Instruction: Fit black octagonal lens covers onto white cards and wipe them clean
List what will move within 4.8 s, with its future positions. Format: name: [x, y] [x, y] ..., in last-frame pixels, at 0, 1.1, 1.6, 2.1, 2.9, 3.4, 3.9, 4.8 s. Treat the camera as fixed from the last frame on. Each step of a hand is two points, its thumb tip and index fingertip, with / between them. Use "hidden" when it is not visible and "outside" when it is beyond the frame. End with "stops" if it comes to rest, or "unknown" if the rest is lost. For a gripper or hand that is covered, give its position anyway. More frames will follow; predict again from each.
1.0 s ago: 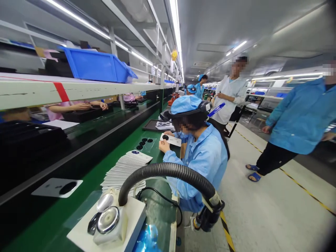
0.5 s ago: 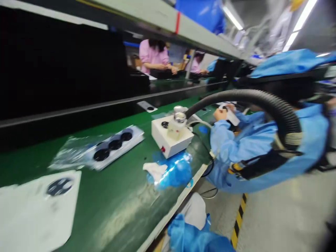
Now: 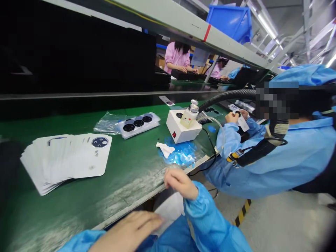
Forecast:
white card with octagonal camera lens: [94, 155] [129, 165] [167, 167] [87, 157] [91, 154] stops
clear sheet of six black lens covers: [138, 124] [138, 124] [138, 124] [140, 124] [137, 126] [131, 129] [132, 126] [134, 168]
blue protective lens film: [100, 142] [133, 152] [163, 151] [87, 142] stops
left hand: outside/[168, 223] [128, 176]/[122, 155] [169, 147]/[161, 136] [83, 138]/[78, 134] [126, 128]/[125, 127] [120, 108]/[120, 109] [93, 110]/[103, 110] [142, 223]/[153, 218]
right hand: [166, 178]/[168, 190] [140, 156]/[139, 148] [172, 146]/[178, 133] [130, 130]/[132, 122] [130, 129]/[130, 123] [130, 103]/[132, 110] [147, 95]/[146, 101] [151, 171]/[146, 174]

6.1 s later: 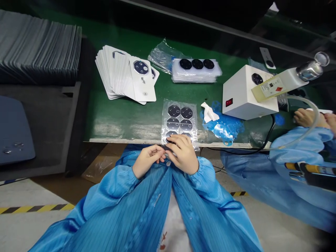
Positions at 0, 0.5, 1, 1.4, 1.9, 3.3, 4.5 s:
clear sheet of six black lens covers: [180, 124] [178, 125] [178, 125] [172, 126] [174, 123] [177, 116] [188, 104]
clear plastic cover film: [180, 124] [178, 125] [176, 130] [173, 124] [175, 121] [188, 80] [192, 58]
left hand: [165, 151]/[166, 151] [169, 152]/[167, 154] [162, 152]/[163, 154] [155, 150]/[157, 151] [168, 156]/[170, 151] [175, 145]/[179, 136] [152, 91]/[148, 76]
right hand: [167, 150]/[165, 147] [167, 149]/[167, 150] [173, 137]/[172, 138] [182, 117]/[181, 118] [178, 128]/[185, 128] [189, 83]/[191, 67] [190, 97]/[190, 88]

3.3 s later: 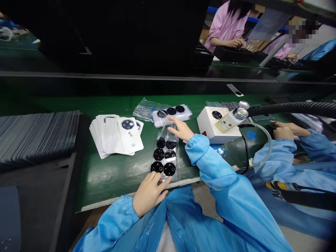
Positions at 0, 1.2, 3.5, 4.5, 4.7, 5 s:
white card with octagonal camera lens: [131, 135] [132, 135] [228, 169] [187, 183] [185, 180] [185, 179]
clear sheet of six black lens covers: [164, 156] [169, 149] stops
clear plastic cover film: [167, 126] [165, 111] stops
blue protective lens film: [128, 125] [128, 124] [219, 158] [188, 166] [187, 165] [185, 163]
left hand: [168, 189]/[169, 178] [139, 142]/[134, 131] unknown
right hand: [167, 129]/[166, 117] [170, 140]/[169, 133] [236, 154]/[229, 152] [197, 160]/[198, 160] [196, 158]/[195, 160] [192, 154]/[191, 158]

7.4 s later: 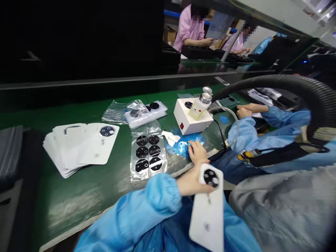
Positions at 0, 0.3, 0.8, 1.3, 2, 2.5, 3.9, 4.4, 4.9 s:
white card with octagonal camera lens: [208, 208] [130, 197] [131, 197] [138, 187] [149, 192] [142, 193] hidden [133, 176] [130, 183]
small white wiping cloth: [171, 138] [168, 136] [167, 133] [165, 155] [152, 161] [152, 164] [154, 178] [155, 177] [157, 179]
left hand: [213, 179]/[209, 162] [129, 175]/[115, 157] [130, 176]/[115, 161] [136, 172]/[128, 157] [147, 172]/[150, 159] [141, 175]/[135, 156] unknown
right hand: [187, 145]/[188, 142] [168, 138]/[167, 136] [164, 134]/[166, 136] [157, 151]/[160, 151] [151, 160]/[149, 162] [152, 165]/[146, 166] [144, 175]/[137, 179] [144, 173]/[139, 177] [144, 174]/[141, 179]

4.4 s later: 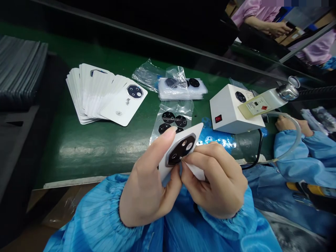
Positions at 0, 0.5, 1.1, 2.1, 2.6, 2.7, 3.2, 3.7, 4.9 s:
white card with octagonal camera lens: [177, 160] [177, 170] [179, 183] [177, 184] [176, 188] [176, 189] [177, 166] [181, 156] [202, 196]
small white wiping cloth: [194, 170] [200, 175] [214, 187] [212, 186] [212, 189] [212, 189] [198, 177] [194, 174] [250, 220]
left hand: [175, 167]/[165, 130] [176, 172]/[161, 124] [179, 174]/[157, 113] [177, 180]/[159, 117] [179, 181]/[163, 117] [179, 181]/[163, 117] [181, 180]/[170, 128] [182, 178]/[178, 130] [195, 185]/[183, 128]
right hand: [185, 160]/[183, 164] [189, 163]/[188, 169] [199, 172]/[202, 176] [196, 174]/[200, 176] [197, 177]/[200, 180] [197, 177]/[200, 180] [189, 167]/[187, 171] [186, 164]/[181, 169] [219, 195]/[230, 205]

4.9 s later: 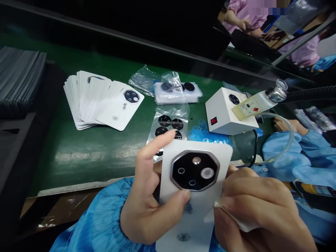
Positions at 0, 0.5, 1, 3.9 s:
white card with octagonal camera lens: [191, 197] [187, 198] [185, 198] [322, 230]
small white wiping cloth: [236, 219] [236, 202] [236, 191] hidden

